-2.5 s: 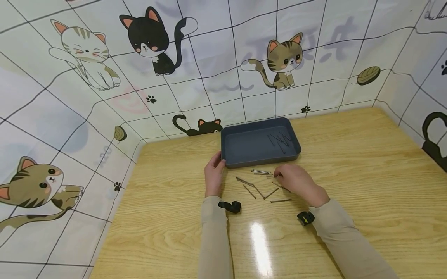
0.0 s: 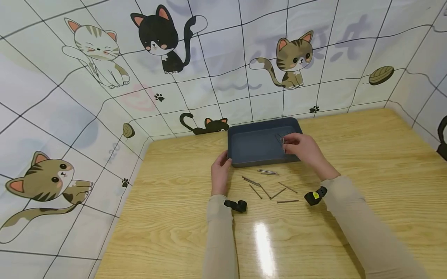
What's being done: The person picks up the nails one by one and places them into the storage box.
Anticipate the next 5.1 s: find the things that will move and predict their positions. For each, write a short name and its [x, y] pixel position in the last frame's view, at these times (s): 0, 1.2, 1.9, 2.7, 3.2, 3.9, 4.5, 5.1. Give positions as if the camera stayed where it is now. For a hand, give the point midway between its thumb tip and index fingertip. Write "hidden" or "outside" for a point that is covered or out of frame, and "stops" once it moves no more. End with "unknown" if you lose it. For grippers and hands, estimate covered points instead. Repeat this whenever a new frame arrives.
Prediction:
right hand: [285, 142] [282, 146] [282, 146] [282, 139] [283, 144] [283, 157] [283, 168] [284, 182]

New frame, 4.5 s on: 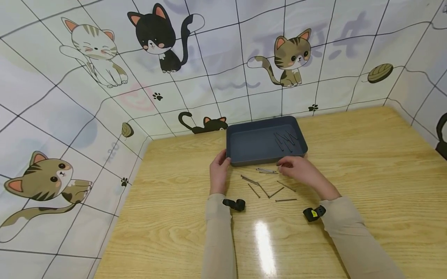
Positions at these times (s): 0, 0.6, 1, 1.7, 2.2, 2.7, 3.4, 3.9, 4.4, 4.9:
metal nail: [286, 186] [286, 186] [286, 186] [284, 182] [284, 182] [284, 180] hidden hidden hidden [285, 170]
right hand: [281, 167] [282, 181] [284, 183] [287, 181] [287, 181] [287, 179] [290, 179] [290, 179] [290, 177] [285, 171]

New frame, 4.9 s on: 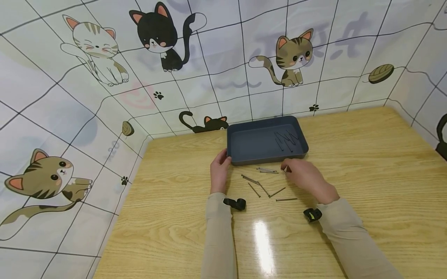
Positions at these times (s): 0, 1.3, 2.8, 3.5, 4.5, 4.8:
metal nail: [286, 170] [273, 146] hidden hidden hidden hidden
right hand: [286, 171] [271, 140] [276, 139] [275, 142] [269, 140] [270, 148]

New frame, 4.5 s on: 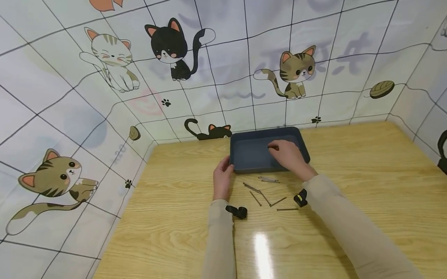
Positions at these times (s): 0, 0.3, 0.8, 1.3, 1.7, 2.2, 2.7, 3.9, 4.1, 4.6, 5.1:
metal nail: [278, 201] [278, 201] [278, 201] [278, 201] [278, 201] [278, 201] [275, 201] [271, 194] [271, 192] [272, 175] [272, 158]
right hand: [271, 149] [273, 156] [274, 170] [272, 177] [273, 184] [276, 194] [280, 198] [278, 195] [276, 194] [274, 176] [273, 157]

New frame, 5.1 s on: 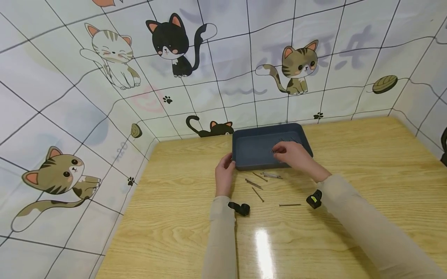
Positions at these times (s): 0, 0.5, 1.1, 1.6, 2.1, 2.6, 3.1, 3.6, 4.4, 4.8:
right hand: [276, 154] [275, 144] [280, 150] [283, 152] [284, 153] [285, 153] [284, 147] [281, 151] [283, 175] [282, 187]

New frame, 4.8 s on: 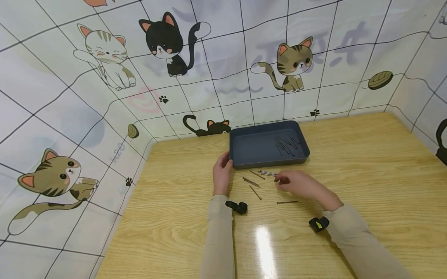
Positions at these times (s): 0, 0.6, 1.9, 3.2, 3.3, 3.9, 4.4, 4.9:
metal nail: [287, 202] [287, 202] [282, 200] [278, 180] [277, 175] [274, 148] stops
right hand: [278, 184] [282, 195] [290, 201] [278, 179] [276, 173] [275, 144] [276, 144] [278, 148]

